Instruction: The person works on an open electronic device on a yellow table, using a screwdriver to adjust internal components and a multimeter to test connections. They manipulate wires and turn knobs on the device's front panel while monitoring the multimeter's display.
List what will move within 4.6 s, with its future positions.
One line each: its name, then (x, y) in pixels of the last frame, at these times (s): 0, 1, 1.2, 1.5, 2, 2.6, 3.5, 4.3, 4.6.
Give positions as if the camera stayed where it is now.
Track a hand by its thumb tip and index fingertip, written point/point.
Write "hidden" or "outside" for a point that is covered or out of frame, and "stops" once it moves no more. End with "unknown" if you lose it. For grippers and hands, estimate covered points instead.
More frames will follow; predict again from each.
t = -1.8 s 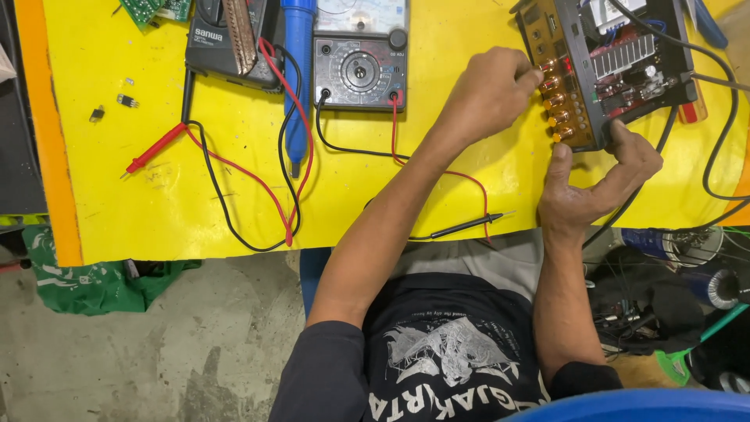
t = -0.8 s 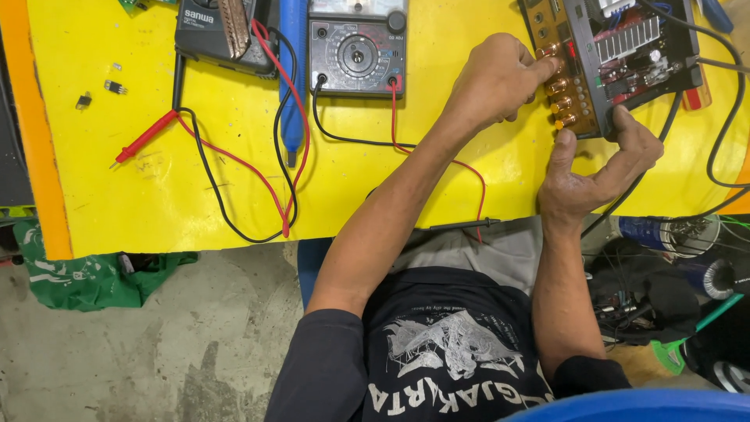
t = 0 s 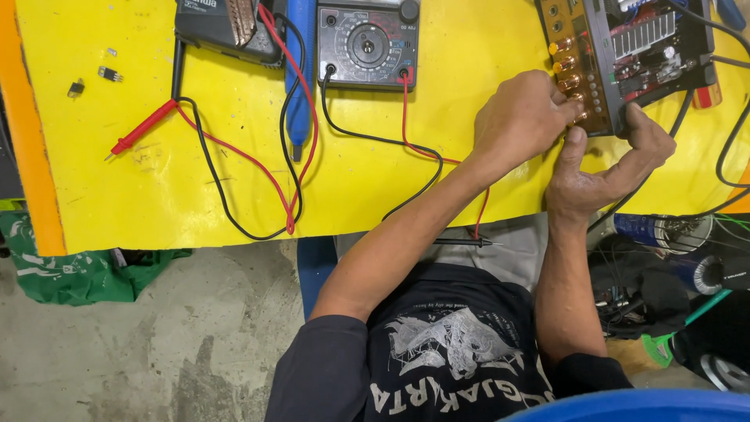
open black amplifier with copper knobs: (621, 52) (614, 56) (613, 56) (613, 58) (629, 57) (649, 48) (645, 47) stops
left hand: (580, 107)/(553, 126) (574, 100)/(548, 128) (575, 101)/(546, 129) (550, 85)/(539, 122) (552, 86)/(558, 88) (557, 109)/(569, 104) (569, 98)/(567, 110) (597, 112)/(583, 135) (584, 121)/(589, 129)
right hand: (583, 129)/(633, 110) (581, 128)/(627, 109) (579, 129)/(625, 110) (572, 128)/(630, 107) (618, 125)/(670, 102) (663, 109)/(716, 88) (661, 109)/(714, 86) stops

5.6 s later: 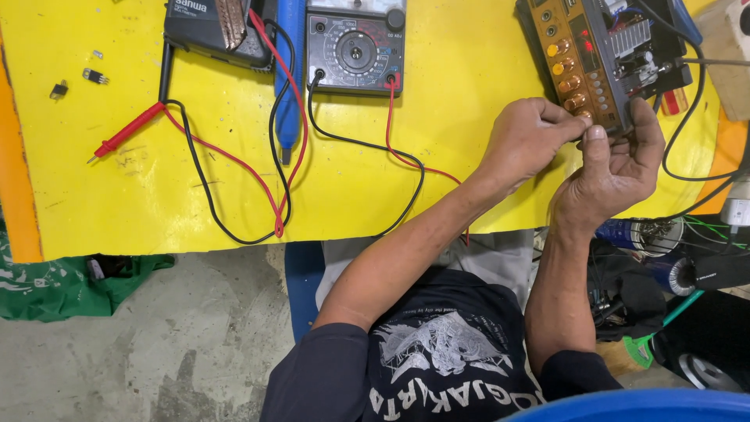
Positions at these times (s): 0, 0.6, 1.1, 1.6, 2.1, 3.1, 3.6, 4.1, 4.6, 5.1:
left hand: (588, 120)/(578, 128) (588, 116)/(573, 130) (585, 112)/(575, 135) (585, 119)/(571, 129) (571, 120)/(549, 110) (565, 115)/(563, 95) (566, 118)/(564, 91) (566, 119)/(562, 91) (568, 121)/(562, 85) (570, 122)/(558, 82)

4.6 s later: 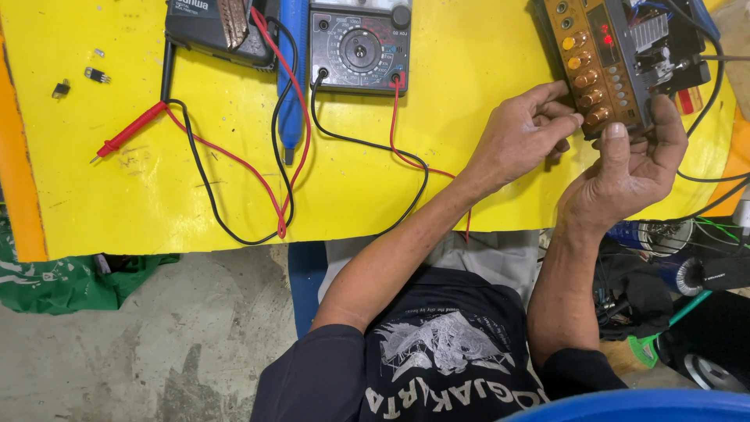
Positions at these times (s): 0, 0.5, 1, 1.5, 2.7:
open black amplifier with copper knobs: (621, 56) (624, 55) (621, 54) (630, 53) (636, 51)
left hand: (576, 121)/(571, 84) (579, 122)/(567, 81) (578, 124)/(571, 80) (587, 127)/(585, 77) (589, 130)/(584, 79)
right hand: (617, 127)/(665, 104) (623, 126)/(669, 104) (626, 123)/(669, 103) (656, 118)/(698, 92) (659, 119)/(702, 96)

